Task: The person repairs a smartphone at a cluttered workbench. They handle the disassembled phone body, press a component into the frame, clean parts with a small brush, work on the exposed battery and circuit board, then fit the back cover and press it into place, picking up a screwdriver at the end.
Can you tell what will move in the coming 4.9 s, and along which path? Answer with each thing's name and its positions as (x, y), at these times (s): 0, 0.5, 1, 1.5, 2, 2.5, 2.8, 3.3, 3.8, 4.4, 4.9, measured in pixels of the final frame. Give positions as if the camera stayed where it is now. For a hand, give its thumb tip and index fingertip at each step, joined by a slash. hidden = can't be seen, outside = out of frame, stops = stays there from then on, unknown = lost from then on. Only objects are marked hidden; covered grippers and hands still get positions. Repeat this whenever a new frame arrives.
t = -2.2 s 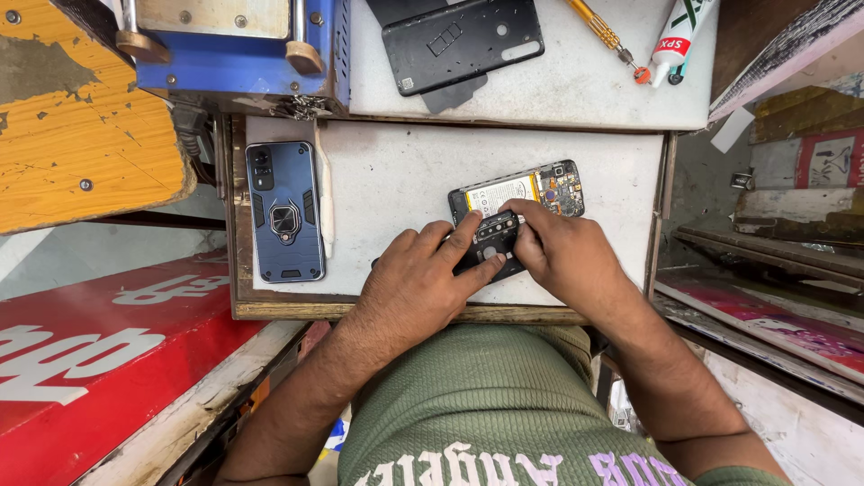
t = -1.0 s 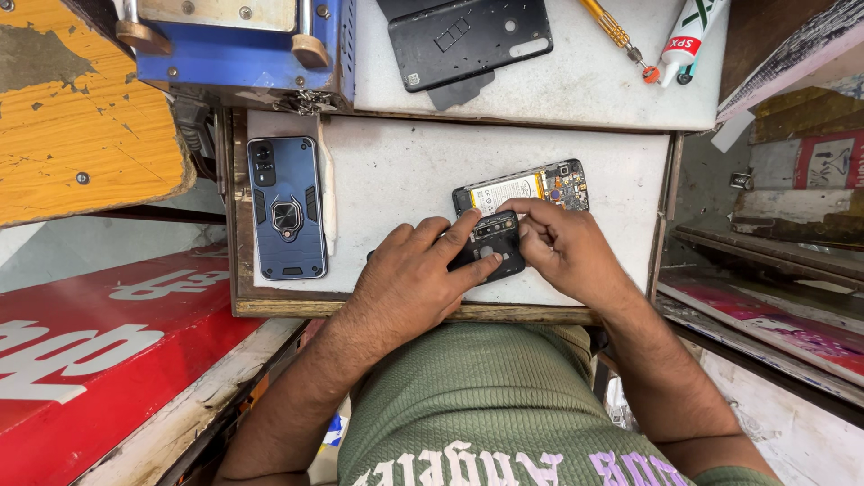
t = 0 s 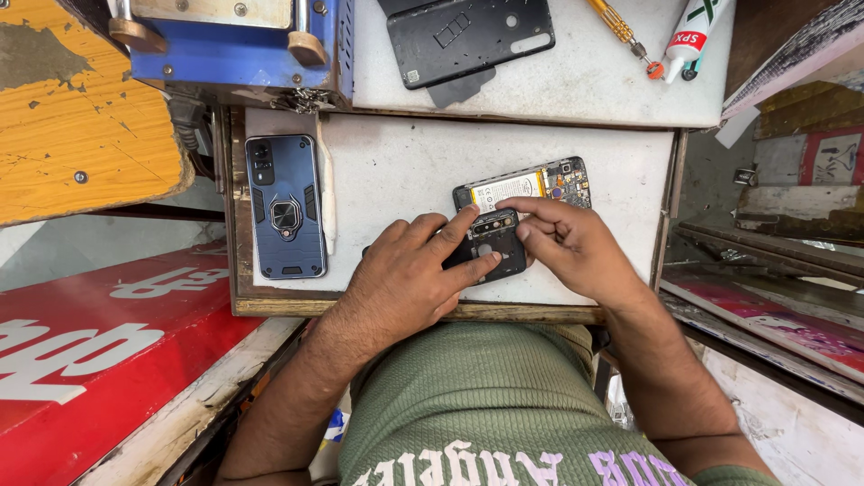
black phone rear frame: (451, 257) (435, 241) (441, 208) (419, 205) (424, 194) (442, 176) (448, 172) (446, 173) (451, 180) (458, 184) (459, 186)
left hand: (462, 296)/(494, 260) (450, 288)/(479, 245) (440, 252)/(408, 187) (449, 242)/(462, 239) (451, 240)/(438, 209) (460, 236)/(432, 184) (462, 236)/(431, 181) (465, 238)/(435, 182) (473, 247)/(450, 195) (472, 253)/(445, 194) (470, 253)/(441, 194)
right hand: (519, 233)/(499, 205) (522, 272)/(503, 202) (511, 235)/(501, 212) (490, 248)/(481, 228) (502, 256)/(492, 218) (508, 245)/(499, 217) (509, 254)/(495, 217) (509, 245)/(494, 214) (510, 235)/(495, 229) (507, 218)/(503, 241) (505, 212)/(500, 230)

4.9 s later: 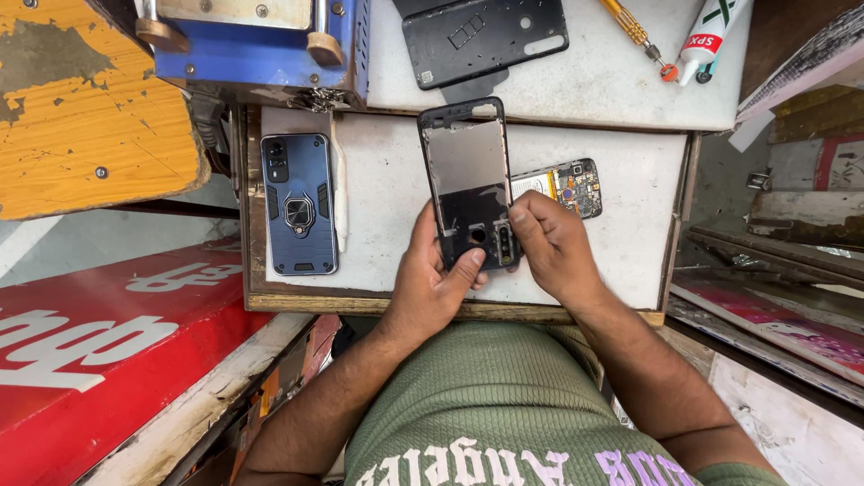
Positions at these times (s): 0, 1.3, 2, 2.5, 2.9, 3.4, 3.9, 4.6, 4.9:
black phone rear frame: (468, 186) (475, 208) (479, 215) (456, 218) (439, 215) (444, 219) (445, 221) (451, 225) (451, 225)
left hand: (478, 253)/(451, 193) (479, 236)/(475, 224) (475, 246)/(473, 236) (456, 246)/(454, 230) (440, 245)/(439, 233) (446, 247)/(445, 232) (443, 251)/(442, 238) (450, 254)/(449, 238) (451, 252)/(449, 239)
right hand: (513, 213)/(509, 231) (509, 216)/(506, 238) (514, 226)/(505, 215) (492, 218)/(486, 213) (476, 226)/(470, 215) (483, 215)/(474, 191) (477, 225)/(472, 201) (493, 191)/(485, 198) (495, 186)/(483, 201)

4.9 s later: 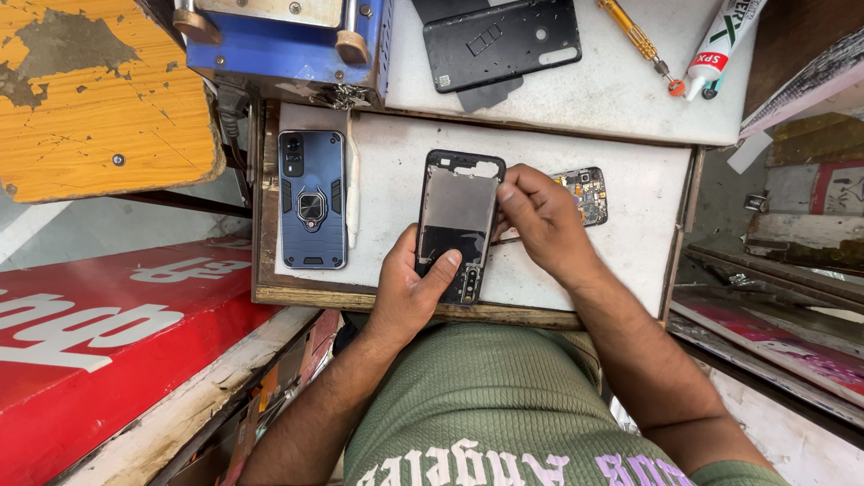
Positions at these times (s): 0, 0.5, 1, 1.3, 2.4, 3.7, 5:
black phone rear frame: (456, 227) (458, 229) (457, 230) (456, 228) (451, 219) (421, 196) (485, 205)
left hand: (456, 253)/(454, 241) (454, 256)/(453, 242) (455, 257)/(454, 241) (454, 256)/(453, 243) (446, 246)/(448, 231) (426, 231)/(420, 217) (450, 226)/(456, 214)
right hand: (501, 190)/(490, 205) (505, 184)/(491, 193) (505, 174)/(498, 202) (504, 191)/(495, 193) (498, 194)/(484, 188) (464, 221)/(451, 208) (485, 210)/(482, 190)

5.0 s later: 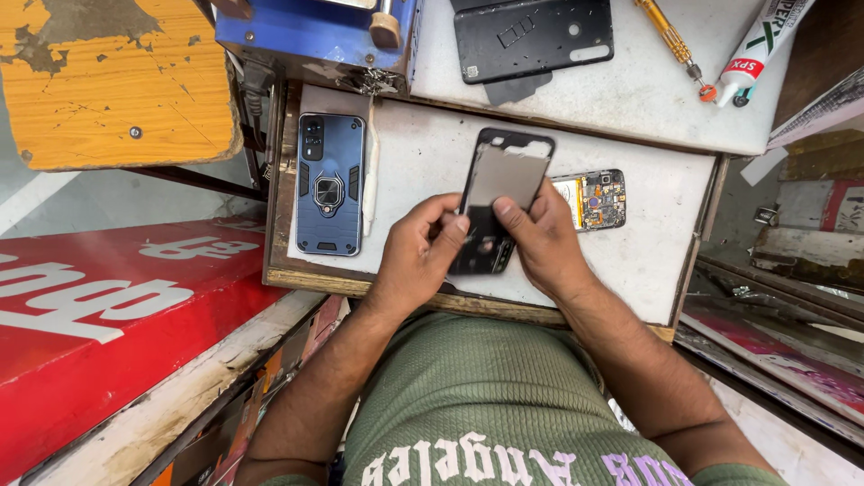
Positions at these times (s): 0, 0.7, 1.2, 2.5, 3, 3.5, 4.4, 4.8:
black phone rear frame: (499, 201) (479, 227) (468, 233) (508, 205) (528, 194) (495, 238) (506, 279) (513, 281)
left hand: (463, 219)/(470, 208) (460, 172)/(455, 200) (453, 166)/(446, 199) (467, 213)/(467, 231) (477, 236)/(489, 222) (442, 194)/(454, 176) (459, 240)/(464, 230) (463, 241)/(473, 231)
right hand: (499, 206)/(497, 185) (481, 231)/(483, 199) (472, 239)/(476, 209) (508, 208)/(506, 186) (529, 197)/(530, 176) (507, 225)/(497, 200) (497, 237)/(489, 238) (506, 237)/(497, 241)

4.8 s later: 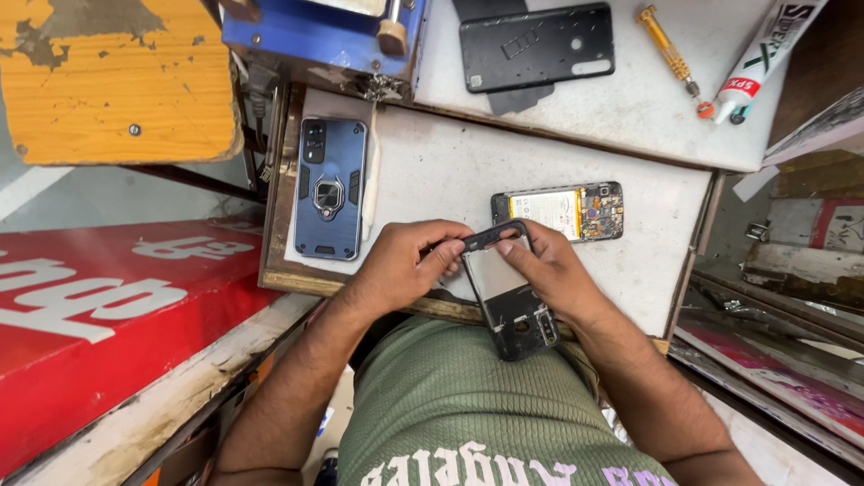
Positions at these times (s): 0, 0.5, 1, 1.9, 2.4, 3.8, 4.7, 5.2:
black phone rear frame: (509, 289) (505, 292) (507, 288) (499, 294) (498, 295) (471, 298) (511, 284) (497, 307)
left hand: (461, 248)/(471, 238) (471, 244)/(460, 245) (463, 247)/(468, 231) (489, 240)/(454, 238) (479, 241)/(453, 245) (428, 262)/(420, 255) (389, 223)/(387, 214) (470, 234)/(452, 248)
right hand: (503, 245)/(494, 249) (493, 251)/(487, 255) (496, 249)/(489, 251) (480, 259)/(469, 253) (478, 260)/(470, 258) (465, 307)/(452, 265) (505, 291)/(493, 254) (495, 313)/(479, 278)

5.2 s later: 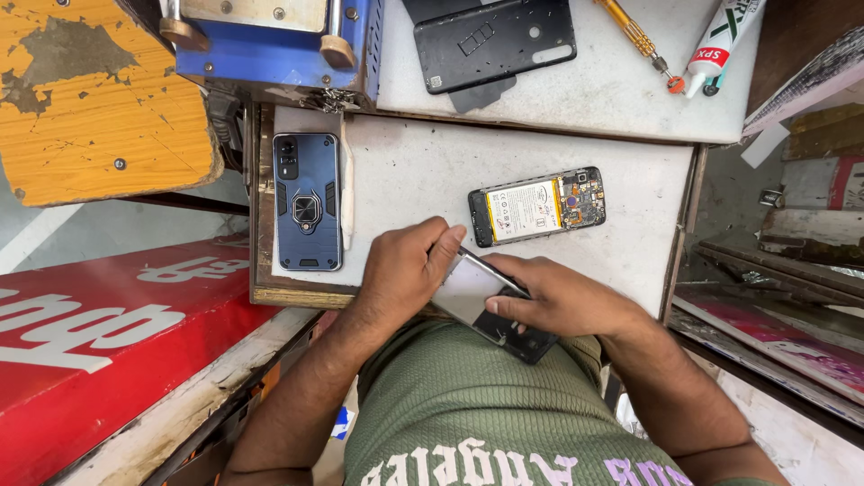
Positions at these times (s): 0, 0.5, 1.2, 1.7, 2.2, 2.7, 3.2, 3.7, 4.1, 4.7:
black phone rear frame: (489, 304) (484, 295) (415, 190) (414, 186) (414, 186) (414, 186) (414, 186) (414, 186) (414, 186) (418, 196)
small black speaker module: (479, 219) (479, 219) (479, 219) (479, 219) (480, 236) (469, 241) (480, 243) stops
left hand: (459, 233)/(443, 249) (446, 328)/(464, 250) (417, 245)/(364, 197) (458, 254)/(443, 204) (499, 260)/(477, 202) (461, 266)/(444, 214) (488, 272)/(470, 220) (492, 269)/(474, 224) (472, 265)/(474, 226) (413, 243)/(392, 201)
right hand: (490, 309)/(473, 275) (486, 290)/(465, 255) (595, 217)/(586, 203) (604, 219)/(596, 198) (561, 226)/(579, 185) (570, 226)/(578, 191) (515, 260)/(515, 238) (506, 257)/(512, 235) (500, 259)/(508, 230) (479, 378)/(447, 354)

